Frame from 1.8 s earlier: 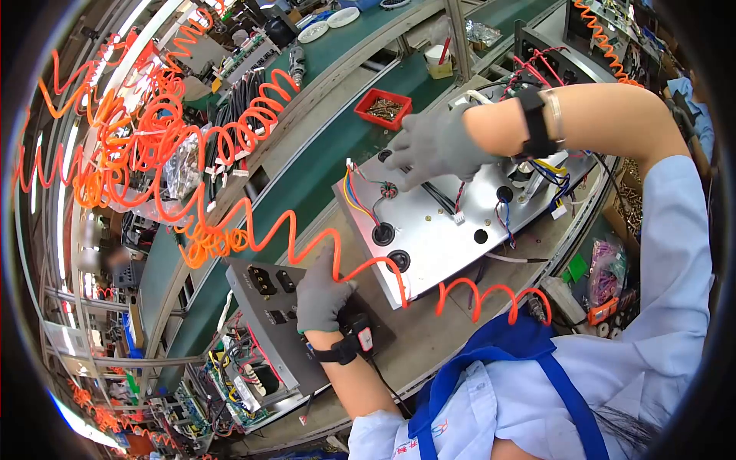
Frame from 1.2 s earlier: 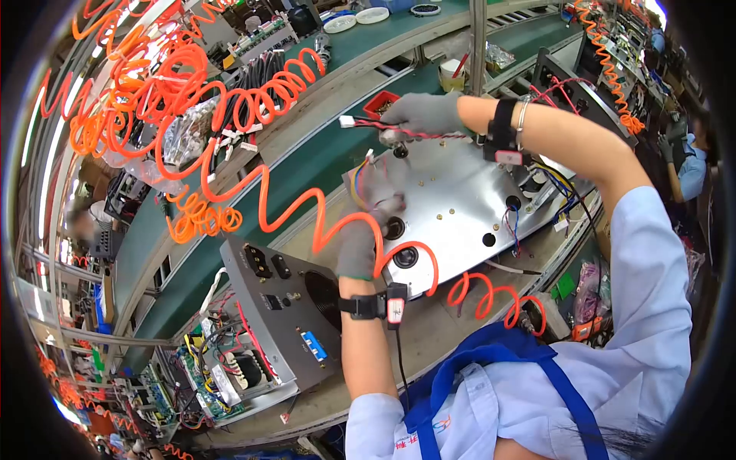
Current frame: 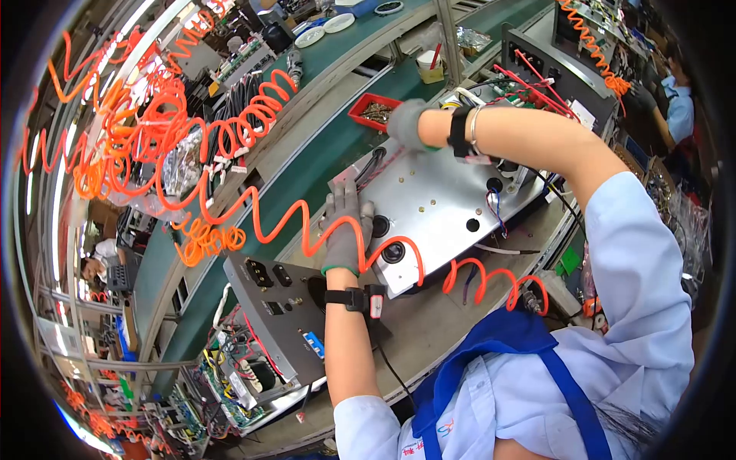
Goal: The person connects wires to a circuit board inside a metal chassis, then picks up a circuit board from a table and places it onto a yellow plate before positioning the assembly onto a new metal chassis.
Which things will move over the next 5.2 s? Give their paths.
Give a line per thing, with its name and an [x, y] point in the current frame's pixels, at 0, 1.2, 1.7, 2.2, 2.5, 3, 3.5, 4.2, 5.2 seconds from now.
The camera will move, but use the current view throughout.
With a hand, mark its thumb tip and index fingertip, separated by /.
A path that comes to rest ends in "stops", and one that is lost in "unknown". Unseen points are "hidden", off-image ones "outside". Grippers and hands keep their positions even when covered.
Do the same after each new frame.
left hand: [371, 206]/[350, 183] [348, 272]/[332, 255] [544, 356]/[541, 338] [571, 396]/[577, 390] [590, 415]/[596, 411] [642, 417]/[644, 412] unknown
right hand: [418, 145]/[411, 137] [545, 317]/[553, 294] [584, 366]/[585, 358] outside [483, 449]/[478, 447] [601, 453]/[599, 452] unknown

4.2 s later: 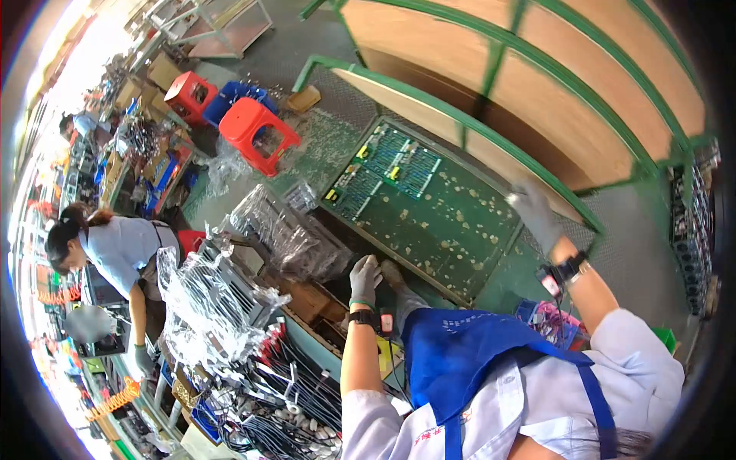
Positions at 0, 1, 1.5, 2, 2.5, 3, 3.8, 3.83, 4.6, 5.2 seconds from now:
green circuit board: [351, 191] [359, 189] [431, 202] [470, 194] [486, 207] [475, 193] [486, 199] stops
green circuit board: [384, 148] [384, 148] [384, 148] [384, 148] [382, 147] [380, 195] [382, 203] [382, 204] [298, 418] [306, 407]
green circuit board: [413, 168] [413, 168] [413, 168] [413, 168] [413, 168] [419, 191] [423, 198] stops
left hand: [371, 255]/[371, 253] [341, 201]/[335, 196] [410, 213]/[405, 221] [425, 195]/[419, 194] [402, 179]/[387, 167] [401, 217]/[399, 215] [378, 213]/[369, 217] [379, 212]/[370, 218] [322, 429]/[329, 432] [393, 230]/[372, 217]
right hand: [509, 201]/[512, 189] [494, 159]/[498, 155] [475, 155]/[483, 147] [479, 171]/[471, 164] [504, 189]/[497, 175] [486, 172]/[476, 162] [492, 175]/[483, 162] [492, 176]/[483, 163] [489, 171]/[475, 165] [489, 172]/[481, 158]

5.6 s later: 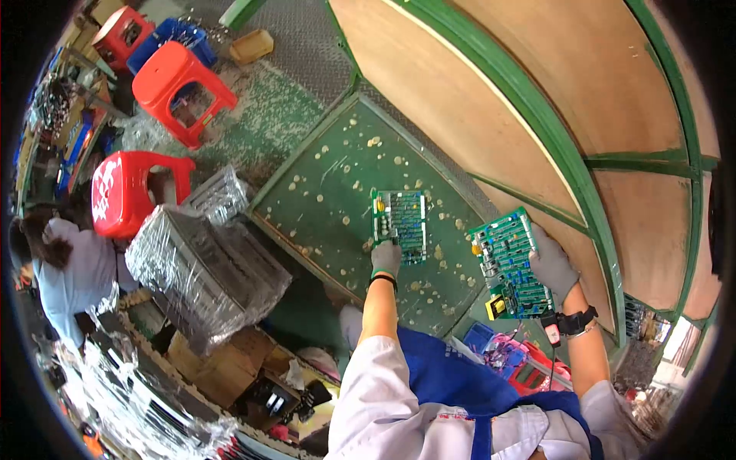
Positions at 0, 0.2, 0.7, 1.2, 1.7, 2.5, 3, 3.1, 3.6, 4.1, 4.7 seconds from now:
green circuit board: [512, 264] [511, 265] [528, 286] [527, 356] outside outside outside outside outside outside outside
green circuit board: [400, 225] [397, 236] [416, 299] outside outside outside outside outside outside outside outside
left hand: [393, 252]/[392, 251] [393, 264]/[393, 265] [423, 320]/[420, 318] outside outside outside outside outside outside outside outside
right hand: [534, 253]/[534, 223] [535, 255]/[534, 223] [548, 267]/[552, 235] [554, 340]/[555, 315] outside unknown

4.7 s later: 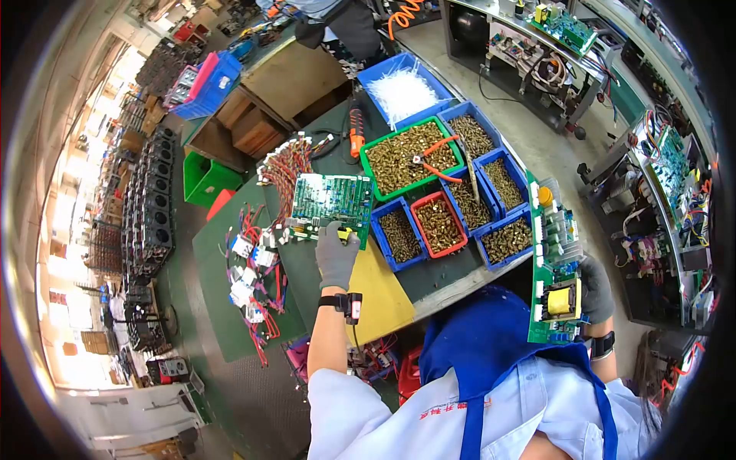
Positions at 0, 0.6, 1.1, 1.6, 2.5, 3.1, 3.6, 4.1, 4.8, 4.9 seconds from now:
green circuit board: [555, 260] [570, 240] [567, 240] [542, 241] [593, 244] [584, 234] [558, 243] [565, 221] [584, 283] [576, 286]
yellow plate with holes: [373, 292] [366, 290] [369, 299] [314, 347] [501, 211] [499, 274] [475, 284] [521, 267] [529, 269] [530, 272]
left hand: [353, 236]/[339, 225] [393, 286]/[347, 276] [426, 323]/[394, 311] [320, 407]/[304, 388] [455, 234]/[456, 215] [521, 274]/[527, 268] [494, 272]/[518, 276] [511, 248]/[521, 224] [516, 257]/[520, 245] [523, 279]/[526, 257]
right hand: [573, 265]/[559, 254] [582, 247]/[569, 241] [580, 242]/[569, 228] [579, 213]/[561, 199] [626, 238]/[613, 217] [618, 232]/[605, 207] [602, 229]/[589, 205] [610, 202]/[594, 180] [566, 263]/[540, 260] [559, 268]/[539, 260]

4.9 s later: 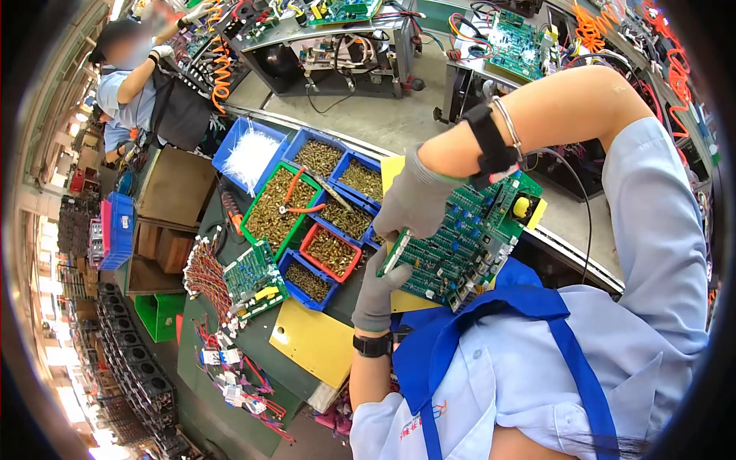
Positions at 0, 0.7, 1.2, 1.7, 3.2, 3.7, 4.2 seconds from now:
green circuit board: [462, 232] [427, 218] [464, 190] [459, 195] [566, 216] [601, 234] [658, 267]
yellow plate with holes: [414, 247] [403, 222] [432, 192] [453, 199] hidden hidden hidden
left hand: [398, 263]/[400, 238] [395, 267]/[391, 237] [413, 207]/[424, 198] [415, 201]/[432, 198] [547, 193]/[546, 153] [595, 198]/[595, 179] [631, 281]/[625, 271]
right hand: [422, 233]/[404, 236] [482, 198]/[475, 181] [504, 182]/[488, 158] [498, 188]/[486, 151] [603, 231]/[584, 199] [633, 254]/[625, 235] [674, 292]/[669, 277]

